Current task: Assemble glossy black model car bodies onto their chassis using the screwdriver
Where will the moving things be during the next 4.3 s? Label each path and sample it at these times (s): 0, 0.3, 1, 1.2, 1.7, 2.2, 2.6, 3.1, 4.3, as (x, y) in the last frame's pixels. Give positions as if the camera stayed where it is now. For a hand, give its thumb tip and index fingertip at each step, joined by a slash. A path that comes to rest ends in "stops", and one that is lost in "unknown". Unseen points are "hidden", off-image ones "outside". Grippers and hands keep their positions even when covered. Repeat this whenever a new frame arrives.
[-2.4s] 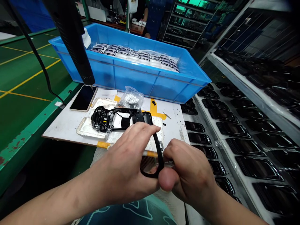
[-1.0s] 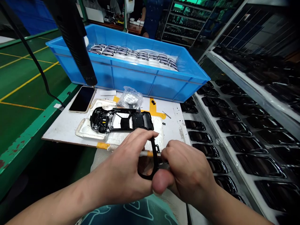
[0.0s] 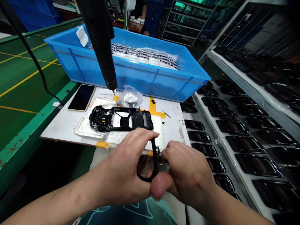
black plastic window frame: (154, 160) (153, 160) (143, 148) (142, 143) (146, 139) (152, 143) (154, 143) (158, 141) (159, 140)
red utility knife: (164, 166) (161, 167) (177, 135) (175, 138) (184, 128) stops
left hand: (160, 182)/(159, 137) (159, 181)/(157, 137) (145, 155)/(147, 121) (142, 150)/(148, 115) (148, 143)/(152, 102) (144, 144)/(150, 106) (145, 141)/(150, 106) (148, 141)/(155, 109) (146, 140)/(154, 110)
right hand: (152, 195)/(165, 169) (150, 191)/(164, 171) (180, 120)/(184, 121) (173, 123)/(177, 121) unknown

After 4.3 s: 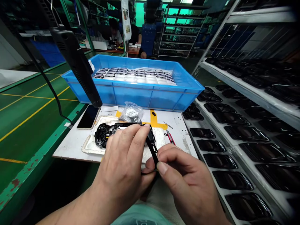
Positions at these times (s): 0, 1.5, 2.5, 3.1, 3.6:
black plastic window frame: (153, 154) (148, 153) (146, 154) (153, 171) (150, 175)
left hand: (144, 155)/(147, 127) (148, 165)/(149, 131) (157, 168)/(154, 133) (149, 198)/(187, 174) (184, 219)/(170, 152)
right hand: (158, 161)/(157, 170) (154, 165)/(153, 172) outside/(170, 155) (171, 161)/(169, 138) (152, 173)/(143, 174)

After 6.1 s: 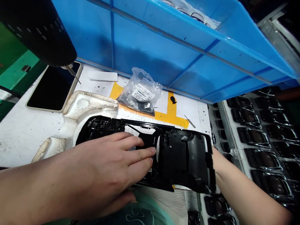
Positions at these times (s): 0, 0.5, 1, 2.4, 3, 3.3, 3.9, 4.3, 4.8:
glossy black model car body: (148, 155) (147, 154) (141, 150) stops
clear plastic bag of screws: (141, 92) (141, 92) (141, 92) (141, 92) (139, 98) (139, 98) (142, 100) (143, 99) (145, 98)
left hand: (139, 191)/(155, 164) (137, 196)/(153, 163) (138, 179)/(151, 161) (139, 181)/(144, 159) (135, 184)/(142, 164) (135, 182)/(141, 166) (135, 182)/(142, 165) (135, 182)/(142, 167) (136, 185)/(143, 168)

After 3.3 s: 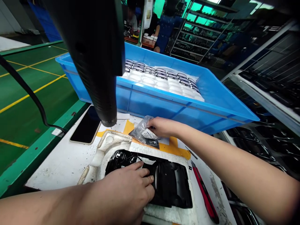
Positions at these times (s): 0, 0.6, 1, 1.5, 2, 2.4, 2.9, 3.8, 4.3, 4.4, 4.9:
left hand: (146, 213)/(150, 197) (147, 212)/(151, 196) (146, 213)/(151, 198) (148, 215)/(153, 199) (149, 214)/(157, 196) (148, 216)/(154, 200) (147, 214)/(158, 195) (146, 213)/(155, 197) (146, 215)/(153, 199) (146, 215)/(153, 200) (145, 212)/(151, 199)
right hand: (146, 133)/(150, 132) (150, 129)/(155, 127) (154, 134)/(156, 133) (156, 140)/(159, 138) (152, 140)/(157, 138) (151, 144)/(156, 144) (156, 126)/(157, 127) (171, 139)/(172, 141) (172, 137)/(174, 140) stops

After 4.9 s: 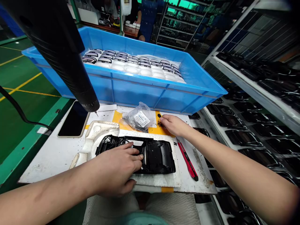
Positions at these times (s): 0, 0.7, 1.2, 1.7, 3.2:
black electric screwdriver: (61, 47) (61, 47) (120, 45) (100, 38) (57, 83)
right hand: (157, 120)/(161, 123) (126, 120)/(128, 124) (110, 124)/(111, 127) (98, 126)/(101, 129) (90, 135)/(98, 134)

